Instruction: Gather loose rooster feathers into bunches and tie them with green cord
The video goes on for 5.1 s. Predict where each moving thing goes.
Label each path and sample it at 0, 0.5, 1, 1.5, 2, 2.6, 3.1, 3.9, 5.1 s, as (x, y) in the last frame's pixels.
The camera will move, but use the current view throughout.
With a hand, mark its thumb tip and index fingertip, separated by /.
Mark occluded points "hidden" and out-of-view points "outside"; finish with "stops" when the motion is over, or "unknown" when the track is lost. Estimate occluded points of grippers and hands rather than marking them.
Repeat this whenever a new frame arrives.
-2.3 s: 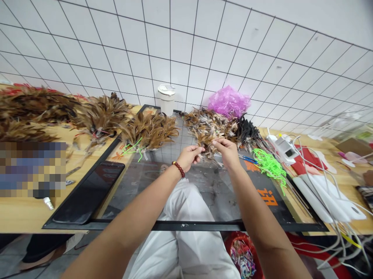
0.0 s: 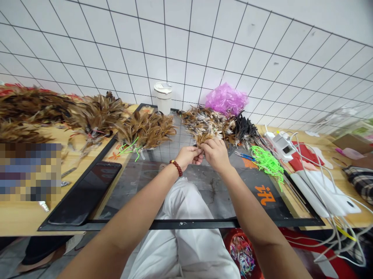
small bunch of brown feathers: (202, 141) (199, 141) (208, 141) (207, 141) (197, 140) (208, 142) (203, 141) (195, 139) (191, 137)
left hand: (204, 150)/(203, 154) (201, 146)/(201, 147) (206, 154)/(206, 157) (205, 149)/(205, 152) (198, 145)/(199, 146) (204, 153)/(206, 156) (199, 148)/(199, 148) (198, 146)/(199, 146) (195, 142)/(195, 143)
right hand: (203, 148)/(200, 145) (200, 149)/(201, 137) (204, 147)/(203, 149) (202, 145)/(201, 145) (201, 149)/(202, 134) (202, 148)/(203, 151) (214, 137)/(214, 141) (196, 152)/(198, 145) (196, 150)/(196, 144)

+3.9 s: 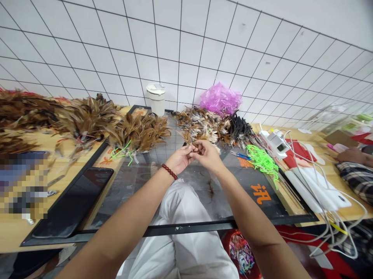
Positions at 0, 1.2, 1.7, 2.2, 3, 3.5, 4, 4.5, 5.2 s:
small bunch of brown feathers: (190, 140) (185, 138) (182, 136) (184, 139) (183, 137) (198, 143) (198, 142) (193, 143) (187, 140)
left hand: (193, 147)/(193, 147) (190, 144)/(190, 145) (184, 144)/(184, 144) (185, 145)/(185, 146) (186, 143)/(185, 145) (196, 148)/(194, 152) (197, 151)/(198, 154) (195, 147)/(195, 150) (189, 144)/(189, 147)
right hand: (191, 154)/(193, 147) (191, 152)/(191, 146) (226, 141)/(229, 149) unknown

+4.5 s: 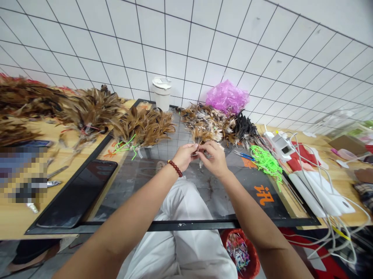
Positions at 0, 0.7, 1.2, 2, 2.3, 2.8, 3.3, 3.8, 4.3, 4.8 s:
small bunch of brown feathers: (198, 140) (193, 137) (194, 136) (201, 137) (199, 137) (192, 135) (196, 138) (188, 136) (193, 136) (185, 134)
single brown feather: hidden hidden hidden hidden hidden hidden hidden (207, 141) (200, 148) (200, 144)
left hand: (200, 145)/(200, 148) (194, 142)/(194, 144) (195, 143)/(196, 145) (203, 147)/(202, 152) (199, 144)/(200, 146) (196, 141)/(197, 144) (201, 145)/(201, 147) (194, 140)/(195, 142) (200, 143)/(200, 146) (191, 138)/(191, 141)
right hand: (199, 153)/(198, 149) (219, 164)/(218, 168) outside/(268, 272) (200, 143)/(201, 146) (207, 144)/(206, 145) (203, 165)/(203, 168) (199, 148)/(200, 151) (207, 144)/(207, 146) (201, 149)/(202, 153) (209, 144)/(208, 147)

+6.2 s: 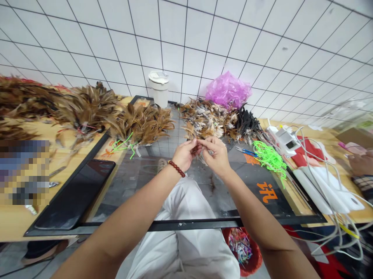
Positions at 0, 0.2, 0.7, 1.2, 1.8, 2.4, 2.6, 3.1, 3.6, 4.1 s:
small bunch of brown feathers: (192, 134) (192, 133) (174, 128) (176, 129) (178, 128) (183, 128) (187, 130) (193, 132) (182, 127) (199, 136)
left hand: (199, 139)/(198, 142) (201, 140)/(203, 142) (184, 131)/(184, 134) (186, 132)/(186, 136) (187, 133)/(188, 136) (192, 135)/(191, 139) (195, 137)/(194, 141) (198, 141)/(197, 145) (188, 135)/(188, 136) (200, 145)/(200, 148)
right hand: (205, 149)/(195, 141) (204, 151)/(196, 141) (200, 149)/(197, 148) (197, 157)/(196, 159) (296, 260)/(296, 262) (214, 163)/(211, 164) (203, 147)/(201, 148) (199, 139)/(195, 137) (213, 152)/(207, 151) (207, 148)/(204, 147)

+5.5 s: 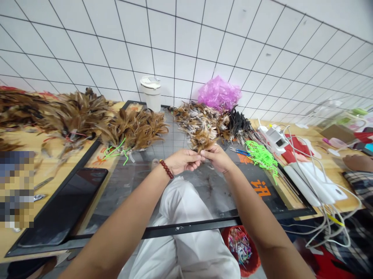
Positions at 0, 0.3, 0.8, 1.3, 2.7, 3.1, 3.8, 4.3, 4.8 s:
small bunch of brown feathers: (201, 143) (202, 142) (190, 134) (199, 140) (200, 139) (182, 133) (180, 133) (187, 133) (198, 138)
left hand: (203, 158)/(203, 161) (203, 154)/(200, 158) (194, 144)/(194, 146) (202, 154)/(201, 157) (200, 153)/(198, 156) (188, 141)/(189, 143) (187, 140)/(187, 143) (192, 142)/(193, 145) (199, 150)/(198, 153)
right hand: (201, 153)/(202, 157) (200, 148)/(202, 152) (205, 152)/(207, 154) (199, 150)/(202, 154) (200, 147)/(202, 147) (206, 148)/(206, 147) (206, 150)/(205, 149) (205, 144)/(207, 147) (197, 149)/(198, 150)

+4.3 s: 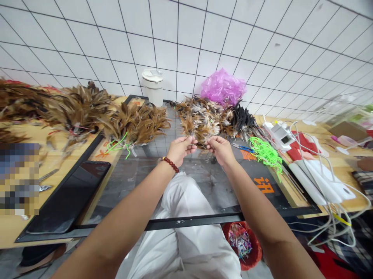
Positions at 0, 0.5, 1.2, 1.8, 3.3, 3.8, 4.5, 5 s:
small bunch of brown feathers: (188, 128) (200, 134) (204, 137) (182, 126) (190, 128) (197, 132) (200, 133) (202, 134)
single brown feather: hidden hidden hidden (201, 145) (202, 142) (205, 141) (212, 139) hidden
left hand: (193, 138)/(194, 140) (200, 146)/(199, 148) (206, 149)/(208, 154) (187, 136)/(189, 138) (193, 139)/(195, 142) (196, 142)/(196, 145) (200, 144)/(199, 147) (203, 145)/(201, 149)
right hand: (207, 140)/(209, 142) (198, 145)/(200, 145) (204, 145)/(209, 151) (207, 146)/(206, 146) (204, 143)/(207, 144) (211, 136)/(211, 142) (216, 134)/(216, 139) (203, 143)/(202, 147)

